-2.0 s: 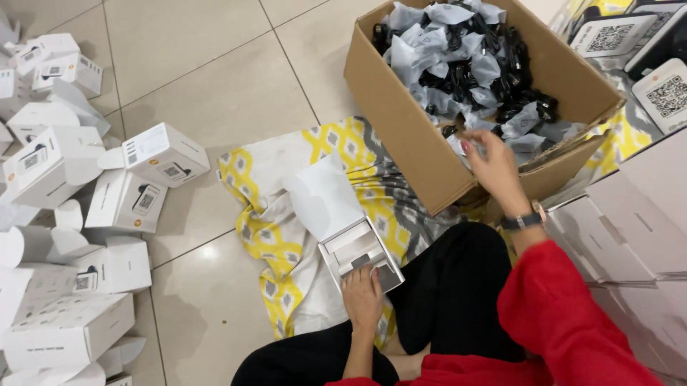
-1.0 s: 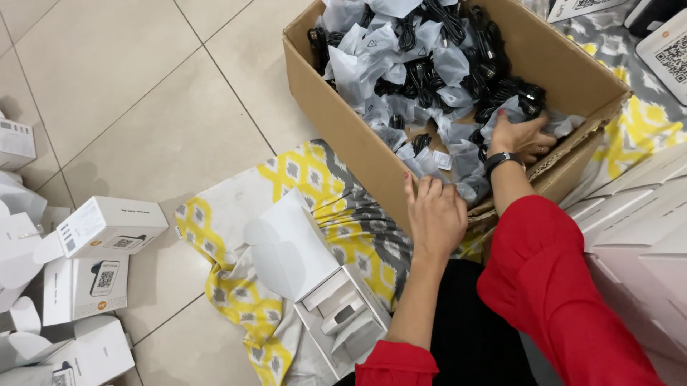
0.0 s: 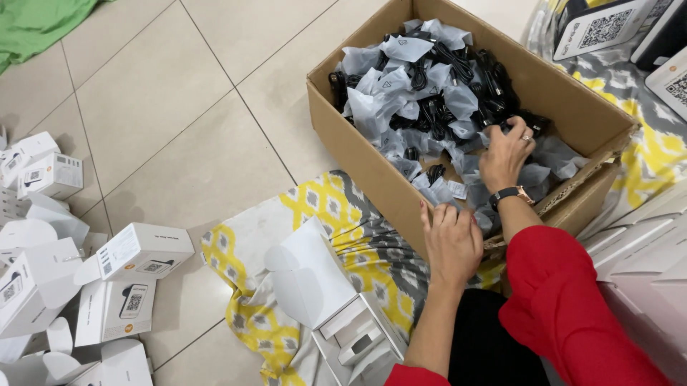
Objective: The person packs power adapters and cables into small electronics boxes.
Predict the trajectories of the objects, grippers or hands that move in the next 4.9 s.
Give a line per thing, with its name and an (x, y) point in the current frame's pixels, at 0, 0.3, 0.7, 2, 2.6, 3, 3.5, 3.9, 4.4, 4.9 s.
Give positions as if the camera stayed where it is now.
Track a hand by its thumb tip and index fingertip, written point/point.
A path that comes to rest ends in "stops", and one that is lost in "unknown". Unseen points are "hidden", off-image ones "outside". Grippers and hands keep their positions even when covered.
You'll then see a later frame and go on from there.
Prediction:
white JioVoiceBox product box: (346, 324) (346, 324) (346, 324) (341, 352) (328, 371) stops
power adapter in translucent bag: (494, 133) (493, 134) (508, 144) (396, 353) (382, 382) outside outside (385, 350) (361, 380) (368, 367)
coiled black cable: hidden hidden (530, 138) outside outside stops
left hand: (474, 221)/(471, 212) (478, 220)/(475, 212) (475, 236)/(470, 225) outside/(321, 374) (359, 382)/(351, 371) outside/(327, 380) outside outside outside outside
right hand: (492, 151)/(493, 131) (490, 156)/(483, 127) (493, 151)/(517, 123) (402, 331)/(382, 327) (382, 368)/(365, 348) (370, 371)/(360, 355) (380, 355)/(369, 353) (387, 344)/(378, 336) (376, 355)/(371, 351) (374, 375)/(370, 353)

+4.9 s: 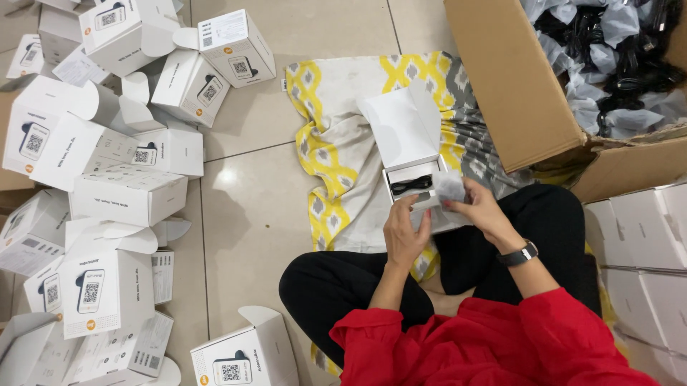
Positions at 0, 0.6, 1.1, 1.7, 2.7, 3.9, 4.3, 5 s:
power adapter in translucent bag: (449, 189) (428, 216) (430, 225) (432, 221) (434, 206) (429, 195) (427, 194) (427, 189)
left hand: (427, 212)/(416, 200) (392, 197)/(391, 199) (399, 197)/(401, 203) (388, 196)/(395, 205) (442, 222)/(417, 188) (428, 205)/(417, 196) (426, 205)/(417, 191) (430, 203)/(420, 197)
right hand: (446, 202)/(446, 186) (430, 226)/(420, 208) (433, 236)/(421, 218) (436, 232)/(428, 217) (439, 212)/(443, 196) (442, 203)/(444, 177) (443, 202)/(445, 177) (443, 200)/(456, 167)

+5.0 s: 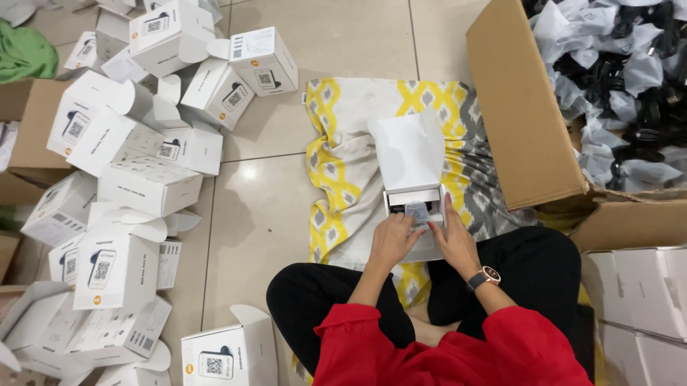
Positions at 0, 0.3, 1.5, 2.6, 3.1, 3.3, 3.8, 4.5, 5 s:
white JioVoiceBox product box: (414, 204) (413, 203) (416, 202) (422, 211) (421, 219) (417, 205) (418, 213) (423, 209) (432, 202)
left hand: (418, 226)/(409, 219) (411, 211)/(408, 212) (403, 188)/(382, 166) (397, 236)/(389, 213) (411, 229)/(402, 223) (415, 221)/(391, 195) (420, 240)/(398, 229) (402, 220)/(383, 202) (404, 219)/(396, 200)
right hand: (430, 224)/(448, 194) (429, 223)/(458, 193) (435, 224)/(451, 196) (446, 229)/(446, 220) (454, 236)/(446, 210) (440, 208)/(453, 189) (438, 222)/(448, 227) (448, 209)/(460, 200) (446, 225)/(454, 211)

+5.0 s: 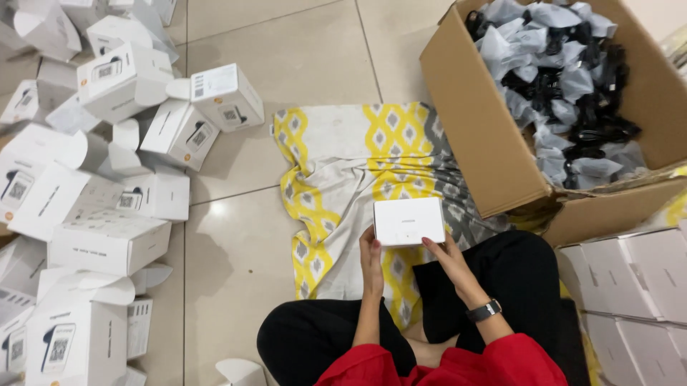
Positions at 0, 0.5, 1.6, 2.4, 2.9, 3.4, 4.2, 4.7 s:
white JioVoiceBox product box: (409, 222) (425, 240) hidden hidden hidden hidden hidden hidden
white JioVoiceBox product box: (110, 243) (110, 243) (110, 243) (110, 243) (110, 243) (110, 243) (110, 265) (309, 228)
left hand: (386, 243)/(374, 225) (409, 243)/(383, 226) outside outside (450, 214)/(440, 195) (234, 270)/(221, 273) (153, 264)/(127, 291) (283, 265)/(279, 251)
right hand: (425, 241)/(430, 227) (433, 264)/(447, 236) outside outside (526, 211)/(574, 177) (252, 297)/(254, 251) (252, 297)/(247, 255) (376, 243)/(362, 231)

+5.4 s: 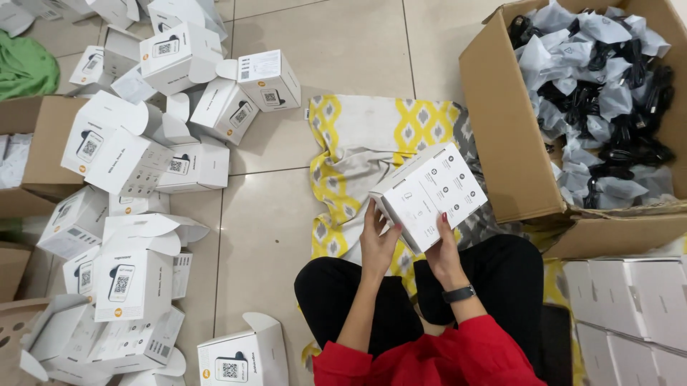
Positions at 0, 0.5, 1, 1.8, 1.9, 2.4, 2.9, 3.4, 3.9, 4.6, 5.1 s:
white JioVoiceBox product box: (429, 196) (415, 190) (413, 215) (408, 213) (406, 214) (406, 216) (409, 208) (405, 210) (404, 204) stops
left hand: (401, 226)/(373, 199) (404, 213)/(413, 195) (420, 229)/(427, 226) (415, 226)/(413, 210) (407, 230)/(406, 202) (411, 228)/(408, 202) (410, 236)/(411, 232) (412, 239)/(410, 230) (418, 238)/(413, 226) (534, 193)/(535, 188) (625, 185)/(630, 173)
right hand: (443, 216)/(432, 204) (420, 228)/(410, 230) (407, 256)/(419, 237) (417, 256)/(414, 232) (417, 256)/(414, 231) (402, 262)/(415, 226) (410, 263)/(410, 252) (425, 268)/(423, 244) (427, 262)/(427, 241) (587, 194)/(579, 200) (578, 193)/(571, 200)

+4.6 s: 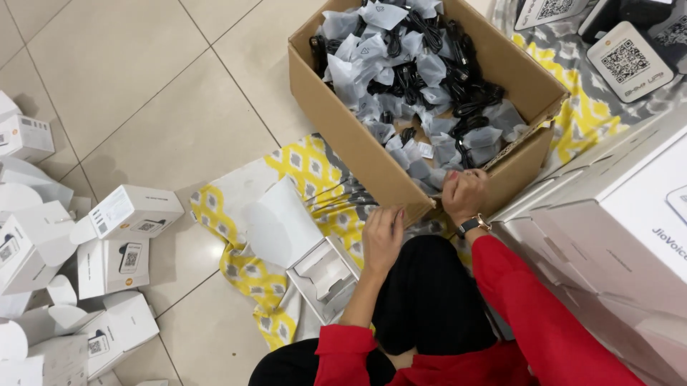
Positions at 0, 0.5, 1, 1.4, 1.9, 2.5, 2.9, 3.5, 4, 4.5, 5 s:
power adapter in translucent bag: (482, 142) (491, 142) (488, 145) (470, 99) (316, 268) (318, 272) (331, 292) (329, 300) (324, 304) (326, 296) (343, 298)
coiled black cable: hidden hidden hidden (452, 114) (328, 263) (330, 282) (319, 293) (298, 315) stops
left hand: (400, 212)/(398, 207) (485, 139)/(483, 126) (479, 152)/(478, 139) (467, 117)/(456, 118) (308, 279)/(312, 269) (315, 278)/(315, 276) (310, 316)/(305, 299) (315, 287)/(320, 287) (294, 293)/(301, 297) (286, 294)/(297, 291) (305, 285)/(312, 290)
right hand: (453, 173)/(452, 180) (446, 177)/(446, 182) (449, 174)/(444, 177) (445, 173)/(441, 177) (451, 163)/(455, 172) (360, 271)/(355, 264) (347, 259)/(334, 278) (330, 307)/(326, 288) (328, 311)/(330, 301) (336, 305)/(335, 289) (349, 303)/(349, 291)

